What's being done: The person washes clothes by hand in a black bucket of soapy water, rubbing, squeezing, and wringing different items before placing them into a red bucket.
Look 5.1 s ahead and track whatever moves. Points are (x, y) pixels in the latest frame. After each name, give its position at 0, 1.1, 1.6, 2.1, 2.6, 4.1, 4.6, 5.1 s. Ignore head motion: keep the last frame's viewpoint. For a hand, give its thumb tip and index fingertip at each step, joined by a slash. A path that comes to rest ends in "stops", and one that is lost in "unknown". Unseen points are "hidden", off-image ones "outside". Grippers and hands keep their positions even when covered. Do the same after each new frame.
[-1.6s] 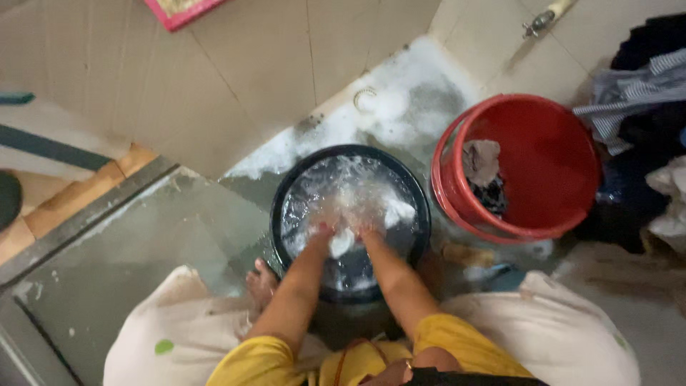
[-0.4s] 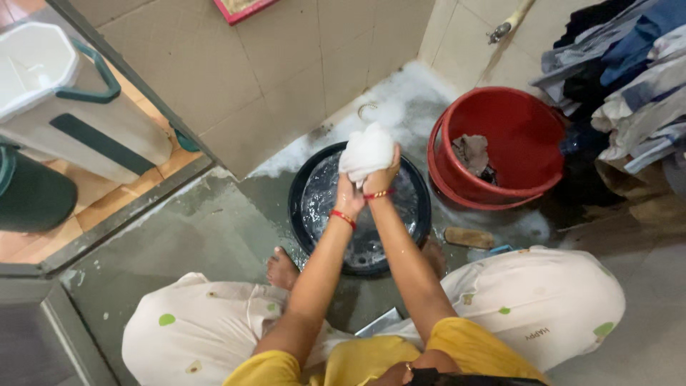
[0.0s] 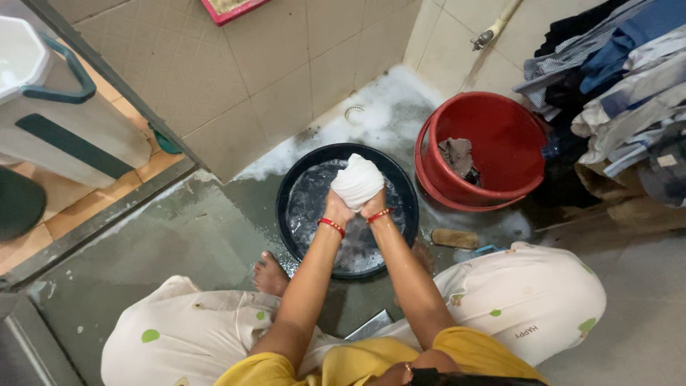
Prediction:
white cloth: (357, 180) (510, 139) outside outside outside outside hidden hidden
beige garment: (457, 155) (457, 155) (457, 155) (457, 155) (464, 159) (461, 120) (369, 148) (364, 178)
left hand: (341, 172)/(355, 169) (476, 228)/(503, 200) (469, 187)/(480, 153) (436, 189)/(438, 164) (389, 207)/(385, 189) (392, 171)/(397, 165) (346, 151)/(364, 140) (334, 170)/(331, 164)
right hand: (367, 169)/(357, 163) (461, 131)/(501, 118) outside (662, 51)/outside (475, 152)/(479, 147) (488, 89)/(493, 73) (401, 102)/(407, 102) (392, 147)/(400, 142)

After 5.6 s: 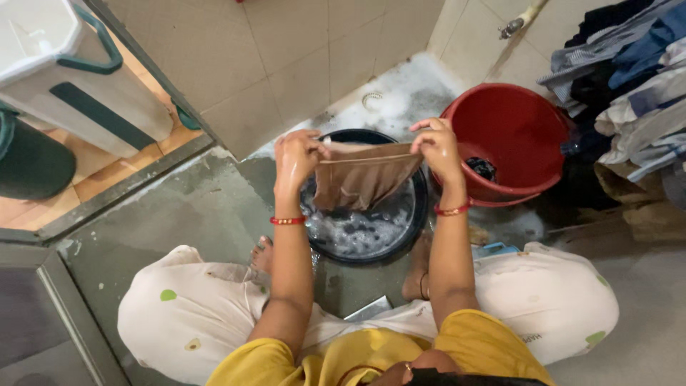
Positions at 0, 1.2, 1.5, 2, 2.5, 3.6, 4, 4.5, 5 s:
beige garment: (364, 175) (355, 170) (355, 165) (372, 157) (352, 204) (353, 210) (355, 185) (356, 201) (349, 219)
left hand: (316, 155)/(325, 156) (316, 156)/(314, 137) (303, 135)/(310, 121) (307, 131)/(315, 85) (352, 200)/(344, 177) (322, 182)/(326, 169) (301, 152)/(307, 152) (330, 173)/(327, 152) (340, 204)/(336, 192)
right hand: (422, 148)/(414, 149) (405, 143)/(409, 111) (426, 147)/(420, 146) (430, 150)/(440, 109) (357, 199)/(364, 177) (381, 182)/(382, 181) (417, 159)/(411, 140) (372, 174)/(379, 163) (355, 206)/(358, 186)

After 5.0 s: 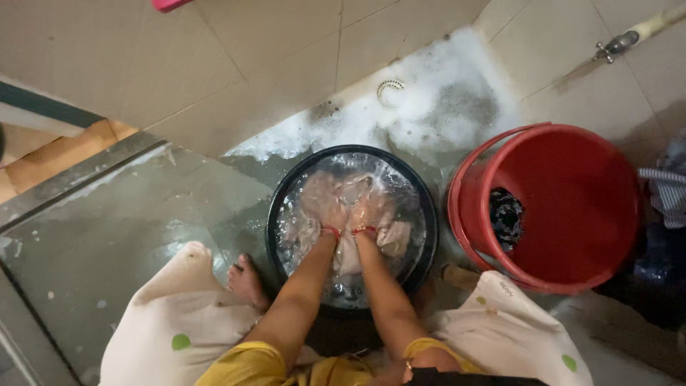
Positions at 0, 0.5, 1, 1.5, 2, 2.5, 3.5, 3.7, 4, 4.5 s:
beige garment: (352, 220) (348, 229) (352, 221) (355, 225) (370, 214) (408, 189) (346, 191) (348, 215) (362, 214) (418, 198)
left hand: (344, 204)/(340, 186) (340, 217)/(343, 200) (338, 233)/(341, 222) (336, 217)/(338, 199) (305, 158)/(308, 144) (265, 80)/(253, 79) (328, 232)/(330, 227) (314, 220)/(316, 214) (305, 167)/(302, 158) (269, 130)/(265, 121)
right hand: (361, 206)/(368, 182) (355, 218)/(360, 193) (355, 206)/(362, 186) (369, 207)/(364, 199) (453, 162)/(446, 152) (671, 111)/(662, 101) (369, 242)/(368, 240) (391, 243)/(383, 241) (438, 199)/(422, 191) (661, 150)/(654, 119)

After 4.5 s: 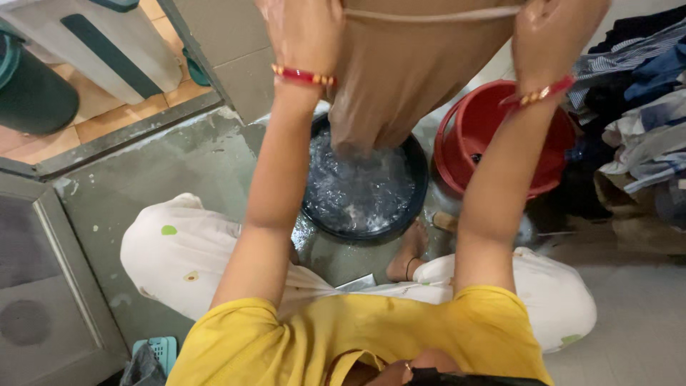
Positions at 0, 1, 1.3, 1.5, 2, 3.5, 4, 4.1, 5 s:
beige garment: (407, 64) (356, 173) (362, 175) (368, 162) (420, 90) (362, 170) (376, 125) (379, 97) (349, 134)
left hand: (329, 5)/(325, 4) (335, 209)/(333, 201) (330, 173)/(330, 168) (327, 133)/(330, 128) (328, 15)/(326, 4) (339, 154)/(342, 144) (389, 133)/(361, 86) (393, 145)/(354, 97) (333, 120)/(346, 111)
right hand: (528, 21)/(519, 2) (367, 210)/(367, 211) (397, 185)/(392, 187) (423, 147)/(412, 149) unknown

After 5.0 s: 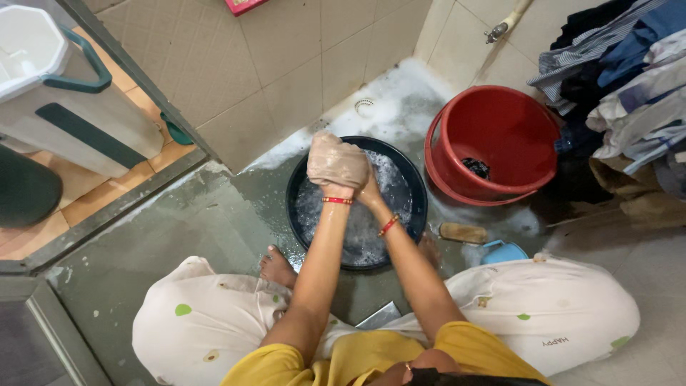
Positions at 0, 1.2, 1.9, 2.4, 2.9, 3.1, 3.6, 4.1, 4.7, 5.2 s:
beige garment: (339, 163) (359, 176) (554, 135) outside outside outside hidden hidden hidden hidden
navy blue garment: hidden hidden hidden hidden hidden (472, 165) (444, 178) (465, 154) (371, 187) (387, 159)
left hand: (320, 153)/(332, 142) (336, 169)/(351, 163) (537, 185)/(512, 102) (428, 135)/(427, 121) (403, 144)/(401, 139) (395, 167)/(393, 157) (356, 180)/(355, 172) (374, 172)/(374, 163) (364, 173)/(356, 156) (365, 186)/(354, 161)
right hand: (342, 178)/(354, 152) (376, 176)/(371, 171) (455, 149)/(478, 131) unknown

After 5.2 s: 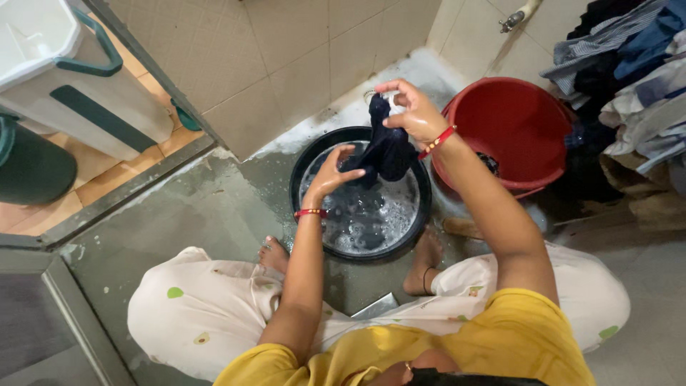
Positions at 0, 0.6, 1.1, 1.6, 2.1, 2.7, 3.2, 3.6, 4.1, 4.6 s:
navy blue garment: (386, 148) (408, 135) (356, 157) (350, 205) (350, 229) (345, 193) (367, 153) (386, 106) (349, 207) (352, 221)
left hand: (363, 175)/(354, 150) (413, 194)/(401, 145) (311, 137)/(310, 129) (348, 183)/(339, 170) (350, 188)/(351, 176) (299, 159)/(304, 142) (277, 122)/(279, 92) (254, 72)/(270, 38) (343, 185)/(339, 170) (342, 210)/(342, 197)
right hand: (386, 124)/(380, 92) (432, 78)/(456, 66) (394, 126)/(400, 122) (355, 187)/(357, 176) (364, 209)/(365, 194) (385, 209)/(385, 191) (459, 164)/(438, 134) (519, 124)/(497, 61) (352, 190)/(347, 180) (360, 195)/(363, 187)

